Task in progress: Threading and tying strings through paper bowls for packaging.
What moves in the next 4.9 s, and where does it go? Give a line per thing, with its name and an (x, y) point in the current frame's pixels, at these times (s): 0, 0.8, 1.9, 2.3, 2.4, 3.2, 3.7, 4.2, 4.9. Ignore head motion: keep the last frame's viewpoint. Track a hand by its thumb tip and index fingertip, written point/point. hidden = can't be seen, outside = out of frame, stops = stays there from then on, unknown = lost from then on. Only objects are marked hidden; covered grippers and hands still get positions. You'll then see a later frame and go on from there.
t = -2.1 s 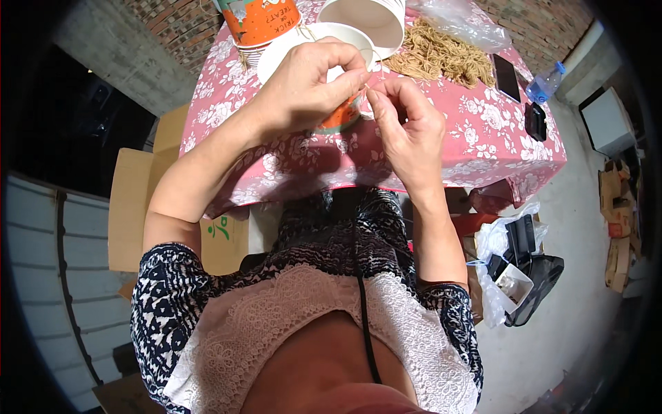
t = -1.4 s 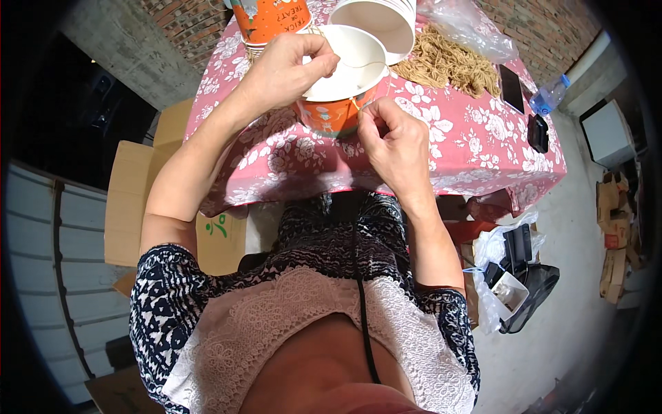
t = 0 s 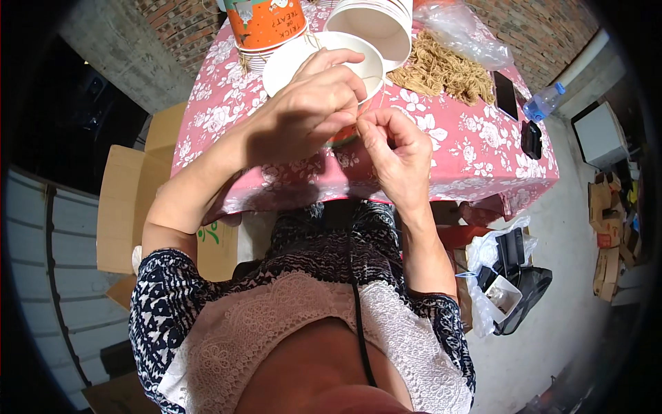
left hand: (351, 124)/(345, 115) (347, 126)/(347, 120) (338, 89)/(341, 86) (344, 96)/(352, 96) (339, 86)/(347, 80) (349, 122)/(341, 124) (325, 93)/(318, 90) (320, 84)/(310, 85) (344, 117)/(350, 117)

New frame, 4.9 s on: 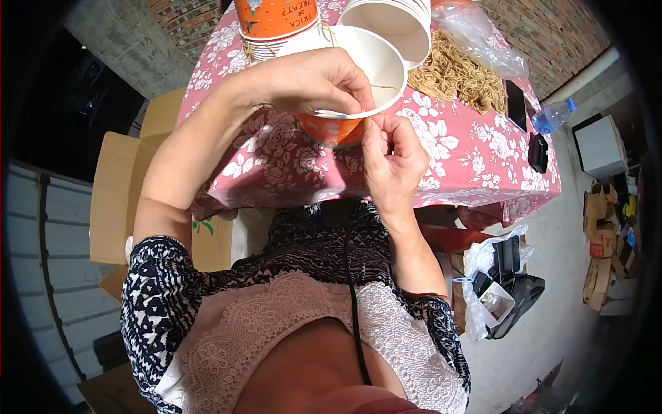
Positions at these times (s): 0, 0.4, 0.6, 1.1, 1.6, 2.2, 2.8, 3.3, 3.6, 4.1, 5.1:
piece of tan twine: (390, 88) (393, 91) (385, 81) (383, 90) (385, 81) (393, 64) (384, 98) (378, 89) (376, 89) (371, 89) (374, 104)
left hand: (356, 118)/(362, 117) (363, 114)/(356, 116) (361, 91)/(351, 95) (375, 64)/(367, 76) (378, 81)/(376, 80) (387, 90)/(378, 93) (386, 93)/(378, 90) (369, 93)/(372, 91) (373, 84)/(369, 78) (368, 72)/(364, 75) (366, 104)/(366, 95)
right hand: (367, 124)/(372, 125) (366, 125)/(374, 122) (372, 131)/(391, 110) (390, 118)/(397, 96) (418, 119)/(417, 84) (419, 70)/(418, 48) (394, 109)/(399, 106) (390, 93)/(386, 88) (385, 93)/(381, 82) (384, 123)/(391, 123) (383, 105)/(389, 104)

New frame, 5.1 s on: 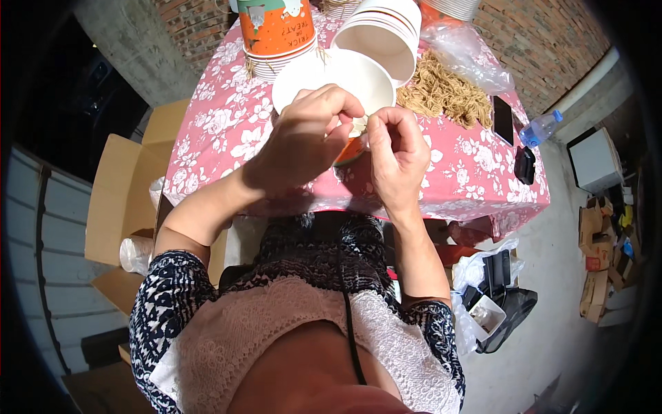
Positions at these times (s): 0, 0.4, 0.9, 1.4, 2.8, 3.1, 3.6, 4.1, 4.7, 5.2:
orange paper bowl with white inside: (334, 103) (334, 105) (337, 104) (343, 105) outside outside outside (270, 9) (271, 14) (274, 16)
piece of tan twine: (360, 123) (354, 106) (352, 94) (370, 89) hidden hidden hidden hidden hidden hidden
left hand: (352, 123)/(353, 115) (353, 127)/(358, 109) (348, 130)/(353, 126) (340, 132)/(336, 132) outside outside (302, 26)/(303, 20) outside outside (326, 54)/(318, 35)
right hand: (369, 124)/(374, 123) (366, 132)/(371, 132) (366, 138)/(365, 136) (391, 131)/(395, 144) (431, 158)/(429, 152) (427, 161)/(426, 156) (424, 163)/(423, 157) (421, 162)/(421, 157) (419, 161)/(418, 157) (418, 140)/(420, 132)

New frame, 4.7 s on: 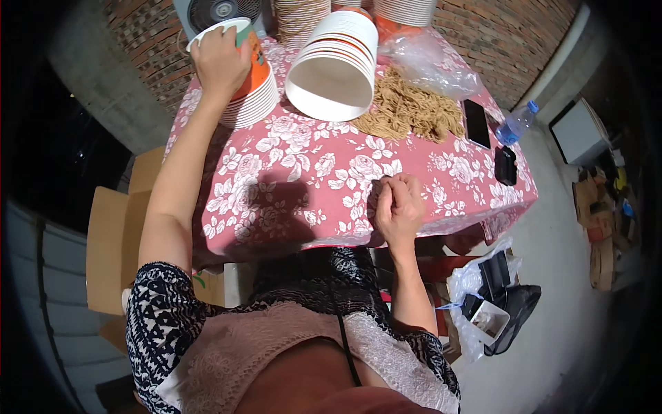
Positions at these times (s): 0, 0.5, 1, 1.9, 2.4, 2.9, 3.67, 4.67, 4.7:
orange paper bowl with white inside: (329, 87) (329, 87) (332, 88) (326, 102) (299, 128) (293, 147) stops
piece of tan twine: hidden hidden hidden hidden hidden hidden (458, 125) (387, 159) (380, 174)
left hand: (247, 40)/(234, 27) (286, 93)/(276, 75) (298, 106)/(291, 88) (285, 102)/(277, 112) (244, 106)/(238, 119) (224, 146)/(225, 155) (250, 216)/(252, 220) (269, 232)/(273, 237) (279, 239)/(283, 245)
right hand: (389, 186)/(387, 183) (386, 164)/(387, 156) (371, 102)/(382, 105) (370, 112)/(372, 124) (475, 133)/(481, 120) (447, 148)/(443, 152) (475, 127)/(476, 124) (390, 200)/(391, 197) (384, 211)/(384, 209)

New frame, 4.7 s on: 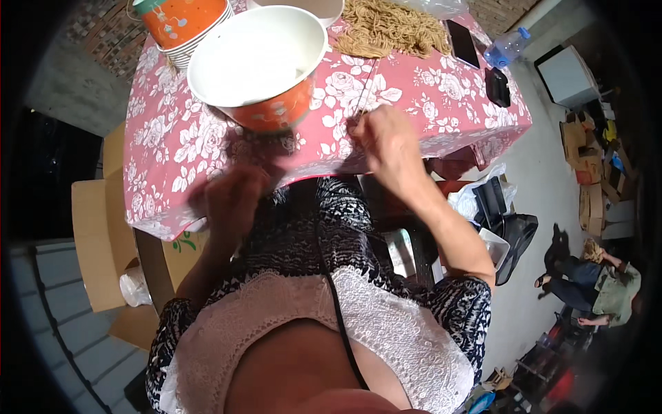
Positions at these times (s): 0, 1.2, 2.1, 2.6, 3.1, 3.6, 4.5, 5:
piece of tan twine: (365, 89) (302, 183) (333, 92) (322, 85) (315, 78) (314, 88) (308, 96) (294, 94)
left hand: (258, 174)/(264, 180) (266, 193)/(269, 202) (254, 50)/(262, 52) (284, 67)/(289, 70) (296, 78)/(308, 69) (296, 70)/(294, 77) (280, 81)/(270, 88) (260, 77)/(251, 84)
right hand: (373, 130)/(372, 126) (325, 184)/(324, 184) (346, 101)/(346, 104) (336, 97)/(340, 100) (327, 94)/(330, 95) (320, 93)/(323, 93) (533, 105)/(545, 85) (568, 168)/(568, 165)

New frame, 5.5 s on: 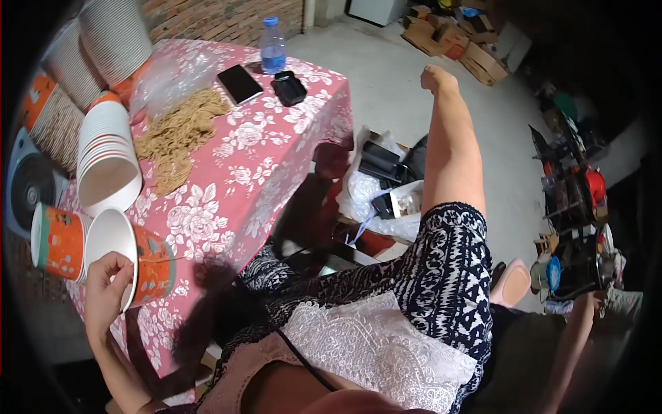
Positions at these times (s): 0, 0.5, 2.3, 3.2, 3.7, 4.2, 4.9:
piece of tan twine: (155, 261) (153, 262) hidden (168, 257) (161, 257) (164, 256) (169, 255)
left hand: (129, 270)/(127, 278) (128, 275)/(128, 283) (129, 255)/(127, 266) (135, 240)/(141, 250) (122, 245)/(125, 258) (118, 233)/(124, 244) (141, 236)/(145, 248)
right hand: (425, 82)/(421, 79) (396, 56)/(395, 56) (249, 56)/(229, 30) (184, 262)/(180, 264) (241, 151)/(237, 135) (334, 154)/(322, 121) (194, 262)/(191, 261)

